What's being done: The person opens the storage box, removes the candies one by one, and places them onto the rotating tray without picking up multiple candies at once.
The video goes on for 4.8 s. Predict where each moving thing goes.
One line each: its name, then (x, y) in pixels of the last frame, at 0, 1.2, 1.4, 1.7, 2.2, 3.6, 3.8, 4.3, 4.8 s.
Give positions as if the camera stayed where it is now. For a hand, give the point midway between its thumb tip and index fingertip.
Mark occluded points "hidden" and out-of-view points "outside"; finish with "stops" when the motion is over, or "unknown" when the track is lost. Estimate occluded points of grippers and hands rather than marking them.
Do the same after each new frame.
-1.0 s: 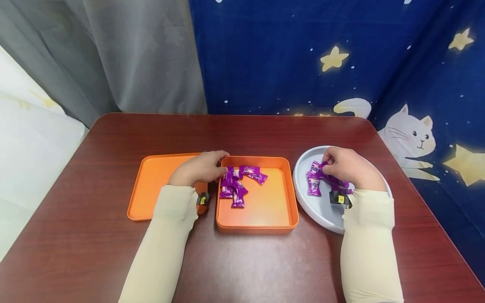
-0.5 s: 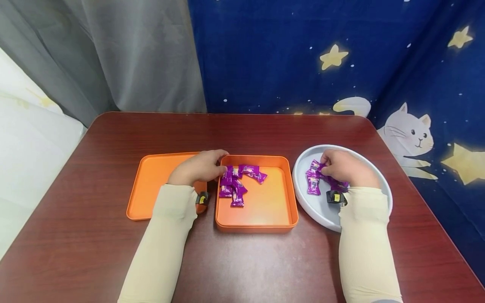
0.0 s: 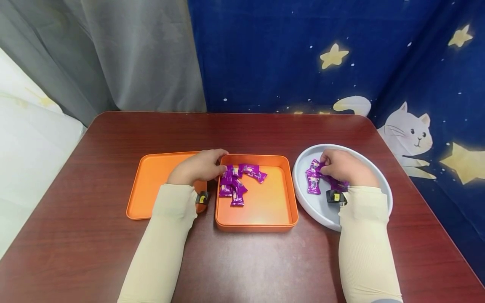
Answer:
purple wrapped candy: (249, 170) (249, 170) (249, 170) (249, 170) (249, 170) (252, 181) stops
right hand: (317, 169) (287, 160) (280, 160) (260, 167) (244, 178) (249, 186) (248, 186) (248, 184) (251, 182)

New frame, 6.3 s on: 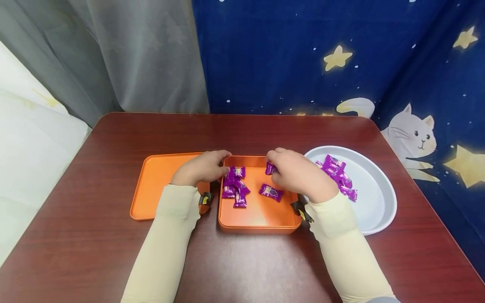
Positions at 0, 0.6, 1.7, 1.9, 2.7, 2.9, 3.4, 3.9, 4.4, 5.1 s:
purple wrapped candy: (271, 168) (303, 158) (332, 159) (331, 161) (331, 162) (331, 161) (330, 162) hidden hidden hidden
right hand: (267, 171) (298, 160) (325, 163) (325, 164) (327, 167) (327, 166) (326, 160) (317, 156) (295, 159) (268, 171)

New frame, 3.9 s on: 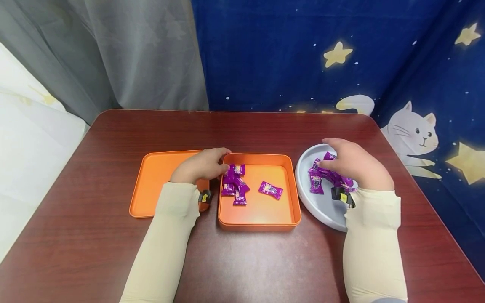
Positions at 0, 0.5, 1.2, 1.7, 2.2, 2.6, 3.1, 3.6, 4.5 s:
purple wrapped candy: (271, 190) (271, 190) (271, 190) (271, 190) (264, 187) (263, 188) (263, 189) (260, 188) (262, 177)
right hand: (317, 154) (296, 158) (268, 170) (257, 178) (255, 187) (257, 186) (258, 187) (255, 185) (259, 179)

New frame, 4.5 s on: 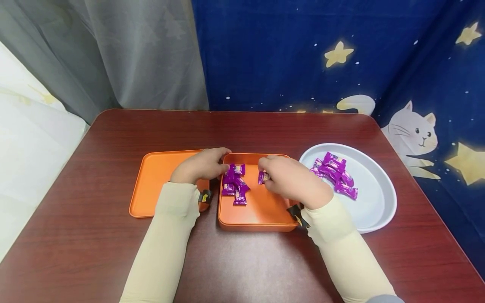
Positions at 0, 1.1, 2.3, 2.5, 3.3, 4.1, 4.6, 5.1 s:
purple wrapped candy: (262, 177) (306, 162) (331, 158) (331, 159) (328, 159) hidden hidden (326, 160)
right hand: (259, 179) (302, 164) (328, 165) (328, 165) (324, 163) (307, 158) (289, 161) (251, 170)

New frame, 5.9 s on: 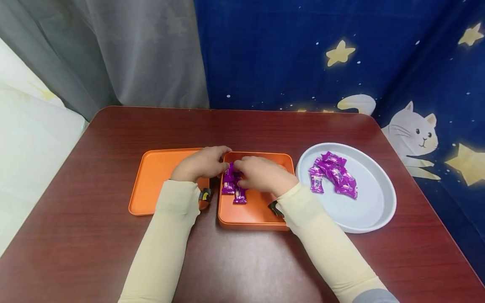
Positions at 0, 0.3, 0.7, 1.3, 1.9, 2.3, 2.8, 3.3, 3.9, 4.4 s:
purple wrapped candy: (239, 184) (239, 184) (241, 182) (246, 184) (246, 184) (249, 181) (250, 179) (251, 174) (270, 168) (293, 161)
right hand: (234, 179) (233, 181) (235, 185) (242, 187) (242, 181) (242, 180) (244, 179) (242, 179) (263, 171) (287, 164)

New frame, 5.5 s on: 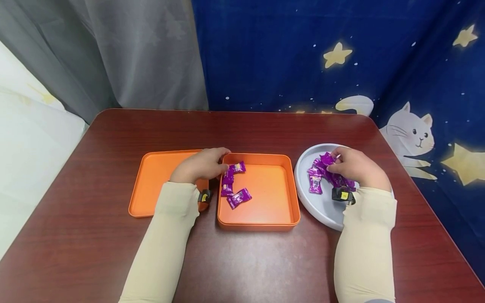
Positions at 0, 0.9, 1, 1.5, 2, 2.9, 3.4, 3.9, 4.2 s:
right hand: (325, 165) (325, 163) (324, 162) (306, 160) (283, 162) (244, 177) (238, 190) (236, 196) (236, 197)

